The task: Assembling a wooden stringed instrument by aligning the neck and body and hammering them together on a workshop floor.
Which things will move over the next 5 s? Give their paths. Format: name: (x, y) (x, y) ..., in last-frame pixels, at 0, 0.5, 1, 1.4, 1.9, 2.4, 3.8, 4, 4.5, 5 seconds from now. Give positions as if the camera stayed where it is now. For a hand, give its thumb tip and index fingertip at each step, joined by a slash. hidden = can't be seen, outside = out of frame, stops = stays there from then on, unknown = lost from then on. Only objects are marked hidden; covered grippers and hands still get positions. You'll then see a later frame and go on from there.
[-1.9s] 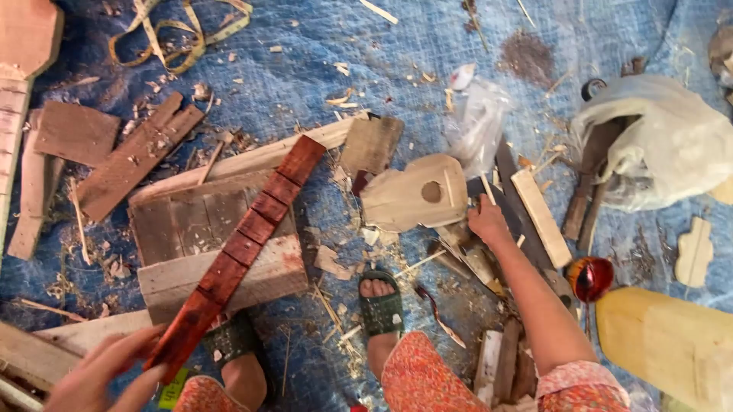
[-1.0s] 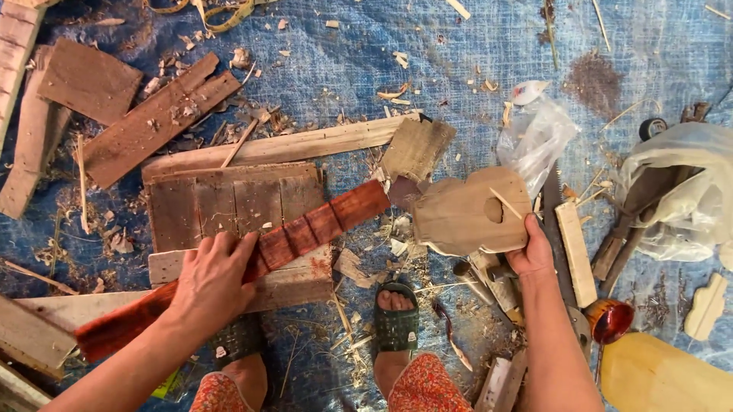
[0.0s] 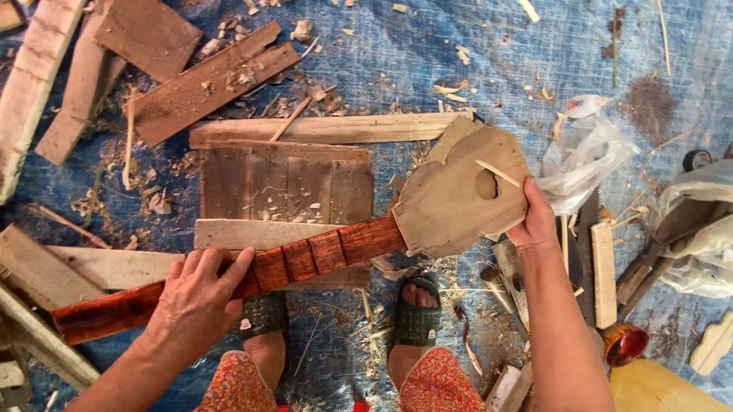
red-stained fretted wooden neck: (235, 278) (226, 278) (248, 277) (220, 287) (208, 297) (193, 312) (185, 316) (186, 316) (180, 326) (187, 317)
wooden instrument body with sound hole: (462, 193) (453, 180) (457, 158) (444, 182) (420, 187) (403, 194) (392, 207) stops
left hand: (233, 306)/(249, 248) (241, 291)/(244, 244) (259, 277)/(253, 252) (254, 304)/(242, 252) (237, 302)/(239, 260) (310, 254)/(301, 212) (328, 277)/(302, 227) (323, 271)/(303, 235) (305, 246)/(307, 206) (307, 227)/(320, 200)
right hand: (529, 180)/(512, 171) (516, 169)/(509, 163) (513, 146)/(501, 139) (512, 163)/(495, 168) (484, 171)/(470, 162) (465, 168)/(458, 157) (454, 190)/(453, 175) (457, 191)/(452, 177) (450, 196)/(461, 170) (367, 269)/(353, 242)

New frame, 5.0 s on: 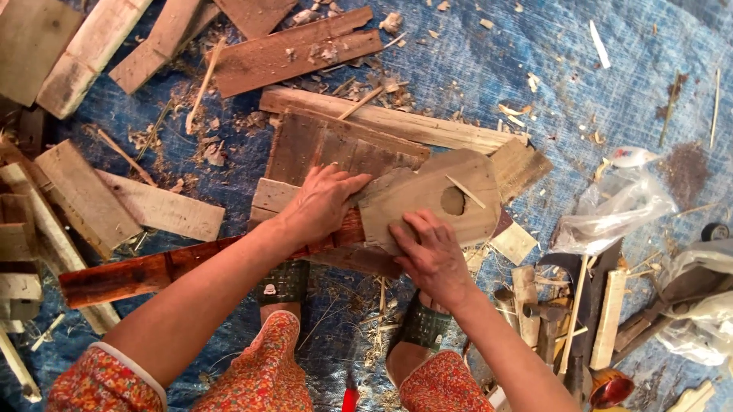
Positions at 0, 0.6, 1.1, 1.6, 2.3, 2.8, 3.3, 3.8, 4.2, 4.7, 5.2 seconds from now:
left hand: (348, 202)/(366, 180) (357, 230)/(361, 183) (357, 241)/(358, 181) (354, 220)/(364, 189) (364, 248)/(353, 195) (362, 247)/(353, 200) (361, 255)/(341, 174) (350, 199)/(353, 201) (350, 205)/(350, 202) (357, 194)/(355, 190) (368, 225)/(365, 194)
right hand: (393, 256)/(390, 227) (392, 252)/(388, 223) (393, 254)/(385, 214) (402, 262)/(379, 211) (391, 248)/(371, 197) (396, 253)/(370, 197) (397, 262)/(370, 195) (400, 257)/(372, 194) (401, 257)/(374, 196) (402, 258)/(375, 196) (401, 258)/(377, 186)

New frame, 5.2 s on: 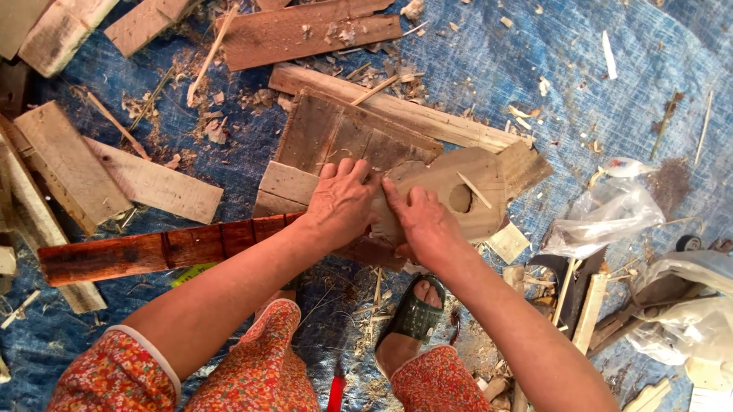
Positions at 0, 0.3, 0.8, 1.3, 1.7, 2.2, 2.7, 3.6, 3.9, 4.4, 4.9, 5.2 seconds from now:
left hand: (373, 216)/(371, 185) (352, 187)/(354, 181) (361, 235)/(363, 191) (348, 241)/(358, 192) (345, 240)/(357, 194) (355, 237)/(351, 207) (354, 231)/(350, 200) (359, 178)/(369, 172) (362, 182)/(366, 181) (359, 182)/(363, 193) stops

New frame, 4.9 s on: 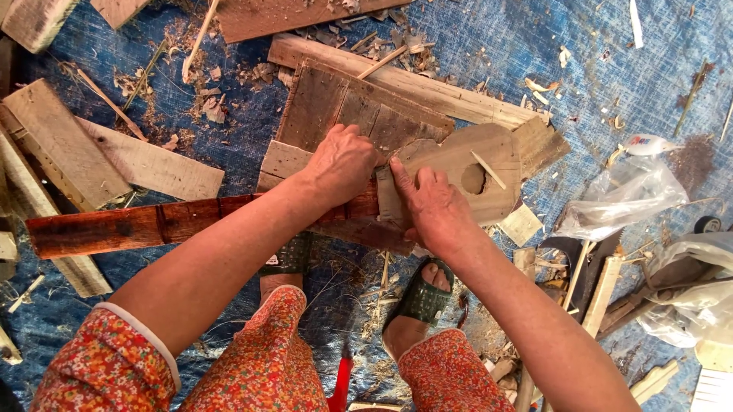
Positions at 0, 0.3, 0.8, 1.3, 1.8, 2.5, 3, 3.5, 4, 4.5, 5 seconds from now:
red-stained fretted wooden neck: (205, 219) (205, 219) (206, 218) (206, 219) (204, 222) (207, 226) (210, 226) (208, 225) (207, 225) (222, 221) (215, 219)
left hand: (367, 159)/(365, 170) (364, 163)/(365, 170) (360, 220)/(372, 163) (363, 219)/(371, 165) (364, 219)/(368, 167) (367, 216)/(369, 153) (365, 222)/(367, 168) (373, 222)/(363, 175) (373, 222)/(363, 177) (345, 193)/(339, 154) (358, 202)/(361, 164)

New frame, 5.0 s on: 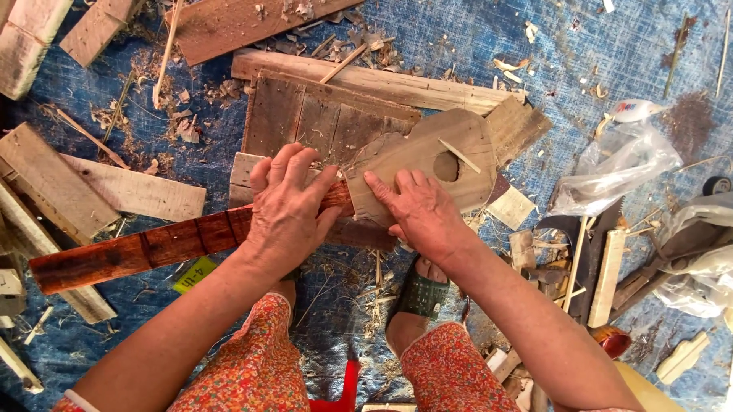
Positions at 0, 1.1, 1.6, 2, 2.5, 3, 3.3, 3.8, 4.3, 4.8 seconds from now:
red-stained fretted wooden neck: (192, 238) (189, 243) (188, 246) (187, 246) (191, 241) (192, 242) (188, 247) (183, 246) (177, 247) (171, 251)
left hand: (336, 207)/(334, 169) (350, 223)/(350, 166) (352, 228)/(348, 167) (321, 176)/(321, 135) (332, 220)/(324, 163) (341, 230)/(324, 152) (337, 230)/(325, 159) (338, 226)/(325, 161) (341, 230)/(324, 157) (342, 226)/(330, 164)
right hand: (394, 231)/(366, 170) (468, 163)/(481, 131) (438, 173)/(445, 129) (392, 209)/(382, 175) (477, 231)/(470, 201) (435, 236)/(430, 211) (363, 226)/(353, 187) stops

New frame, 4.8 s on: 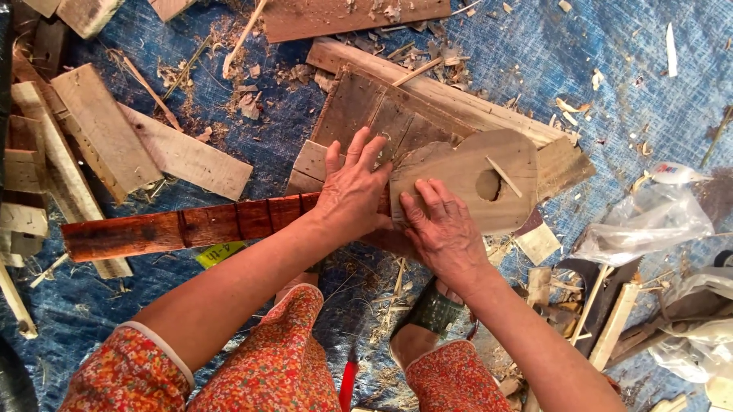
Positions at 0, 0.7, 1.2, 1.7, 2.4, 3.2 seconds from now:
red-stained fretted wooden neck: (227, 223) (236, 221) (237, 220) (239, 223) (235, 223) (224, 185)
left hand: (385, 228)/(385, 167) (384, 219)/(386, 168) (385, 216)/(386, 170) (385, 214)/(386, 167) (384, 204)/(382, 165) (246, 270)/(258, 259)
right hand: (405, 227)/(402, 193) (409, 231)/(406, 193) (409, 231)/(406, 192) (409, 230)/(408, 193) (553, 252)/(567, 224) (515, 381)/(519, 363)

